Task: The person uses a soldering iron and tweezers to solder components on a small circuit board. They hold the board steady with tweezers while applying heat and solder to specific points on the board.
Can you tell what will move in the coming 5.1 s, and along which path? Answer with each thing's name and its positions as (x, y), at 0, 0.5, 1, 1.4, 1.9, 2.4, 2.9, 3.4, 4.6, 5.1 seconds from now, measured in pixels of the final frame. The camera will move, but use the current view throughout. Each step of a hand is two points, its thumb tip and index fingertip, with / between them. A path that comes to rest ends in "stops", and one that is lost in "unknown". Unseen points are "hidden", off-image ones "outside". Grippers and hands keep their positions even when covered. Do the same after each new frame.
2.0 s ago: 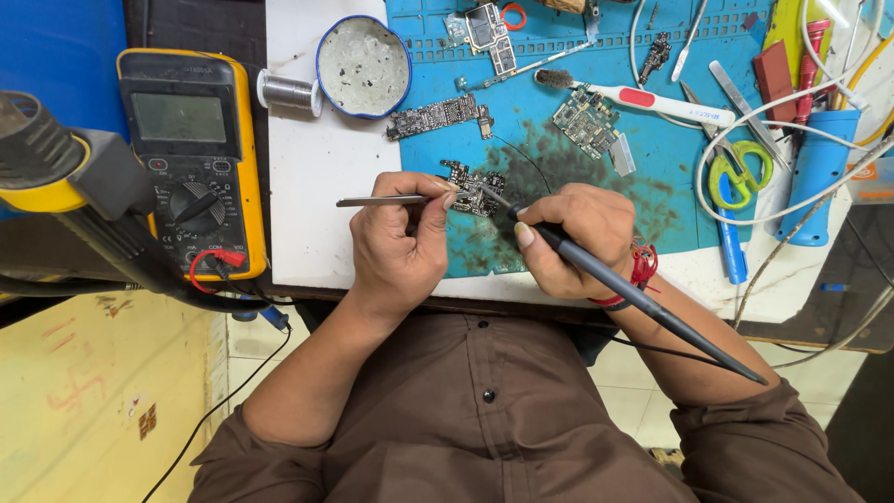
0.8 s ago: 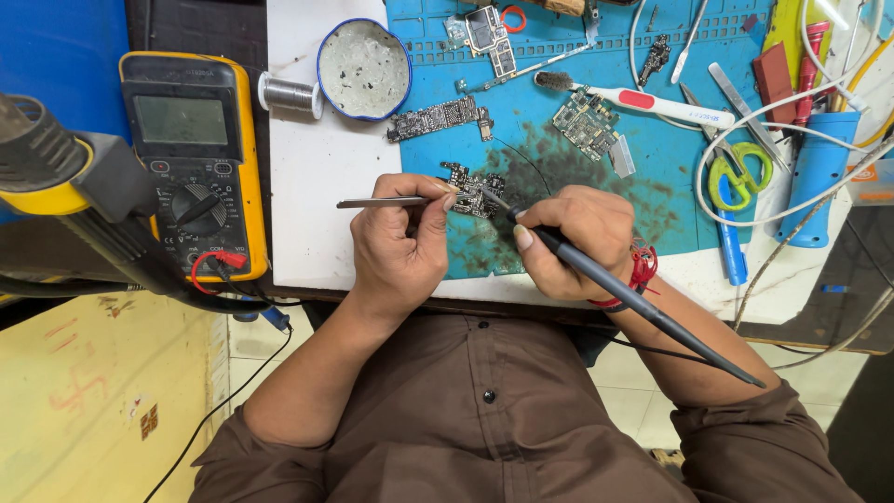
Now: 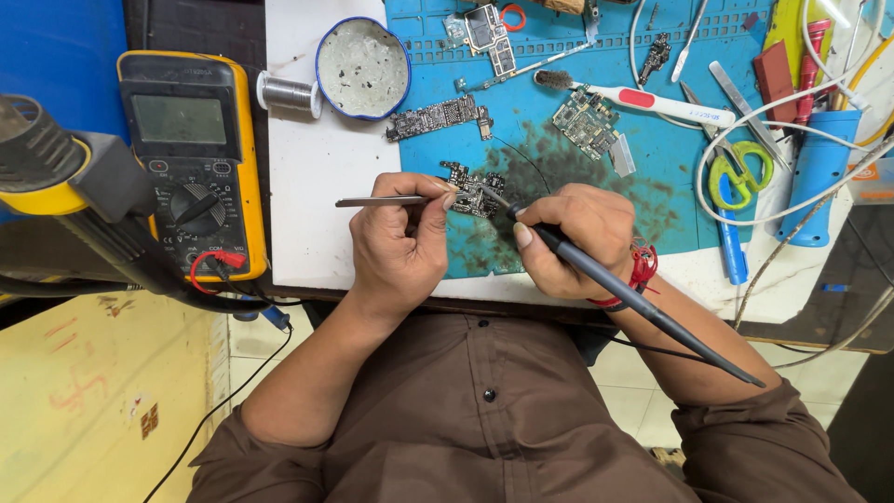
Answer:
dark grey soldering iron: (594, 271) (594, 271) (593, 271) (581, 251) (523, 227) (576, 217) (582, 251) (575, 250) (572, 250) (583, 237)
metal tweezers: (398, 201) (397, 201) (398, 201) (397, 199) (400, 186) (379, 173) (389, 171) stops
left hand: (447, 194)/(434, 189) (448, 195)/(434, 189) (448, 195)/(434, 189) (446, 193)/(432, 187) (445, 180)/(430, 175) (429, 168)/(414, 161) (438, 165)/(421, 161) stops
right hand: (524, 224)/(531, 219) (526, 224)/(532, 218) (524, 224)/(531, 218) (526, 210)/(526, 193) (491, 203)/(482, 160) (519, 189)/(534, 150) (523, 214)/(531, 209) (517, 215)/(519, 208) (517, 218)/(518, 207) (514, 216)/(534, 188)

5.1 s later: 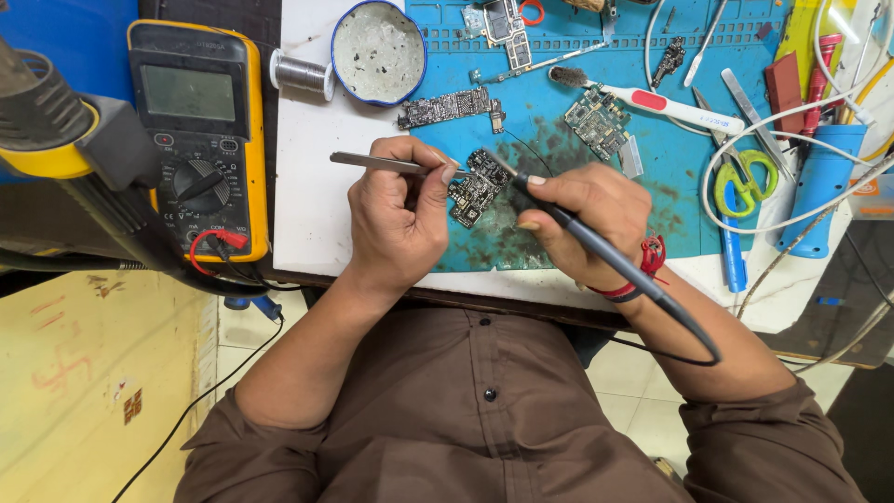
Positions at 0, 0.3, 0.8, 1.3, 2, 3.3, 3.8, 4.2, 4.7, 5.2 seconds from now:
right hand: (518, 214)/(540, 186) (528, 209)/(537, 204) (521, 212)/(531, 207) (521, 213)/(529, 208) (519, 212)/(524, 206) (519, 213)/(537, 208) (515, 214)/(531, 208) (514, 216)/(530, 208) (518, 215)/(530, 210) (533, 215)/(544, 215)

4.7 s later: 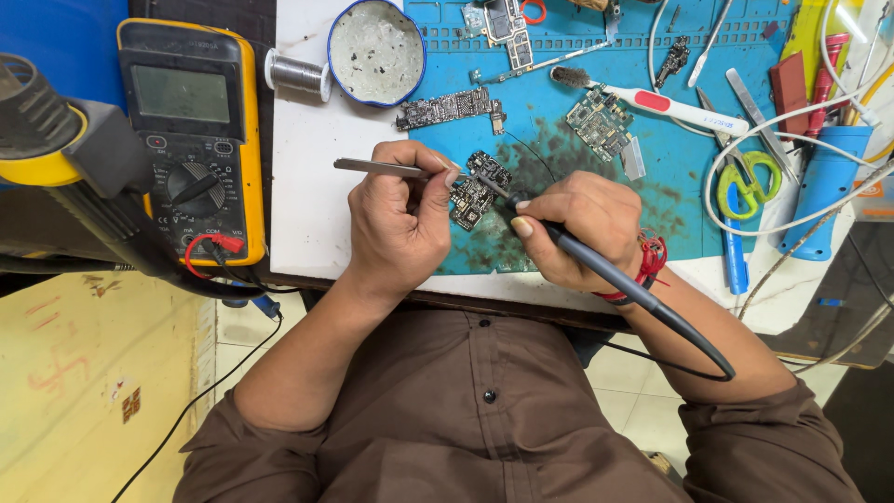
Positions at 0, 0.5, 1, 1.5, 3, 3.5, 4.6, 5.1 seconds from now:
dark grey soldering iron: (580, 251) (593, 256) (587, 251) (584, 253) (623, 225) (632, 219) (586, 221) (582, 224)
metal tweezers: (398, 170) (402, 172) (402, 172) (401, 171) (399, 163) (324, 183) (315, 79) (318, 78)
left hand: (450, 168)/(432, 161) (453, 171)/(435, 164) (454, 171)/(436, 164) (454, 171)/(435, 163) (451, 162)/(432, 156) (369, 164)/(351, 152) (366, 47)/(354, 39) (371, 46)/(358, 37)
right hand: (519, 216)/(531, 211) (534, 216)/(545, 216) (526, 213)/(540, 211) (525, 215)/(538, 212) (556, 176)/(568, 177) (558, 172)/(571, 185) (525, 180)/(542, 162) (523, 186)/(540, 168)

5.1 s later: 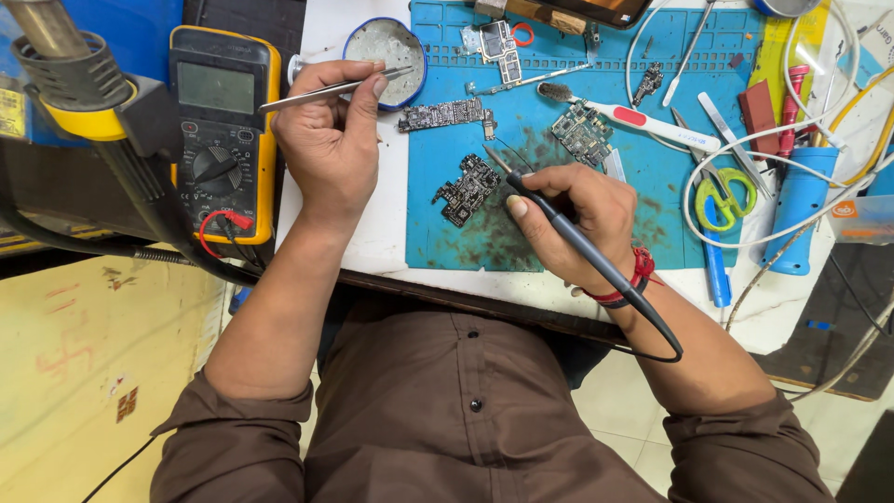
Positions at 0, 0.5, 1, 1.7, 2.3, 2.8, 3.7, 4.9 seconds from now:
dark grey soldering iron: (571, 235) (573, 225) (611, 204) (600, 223) stops
metal tweezers: (335, 89) (327, 92) (391, 161) (413, 167) stops
left hand: (383, 65)/(373, 57) (378, 64)/(364, 56) (441, 155)/(429, 152) (460, 167)/(449, 166) stops
right hand: (516, 198)/(533, 181) (522, 189)/(543, 169) (548, 178)/(549, 171) (537, 197)/(540, 193) stops

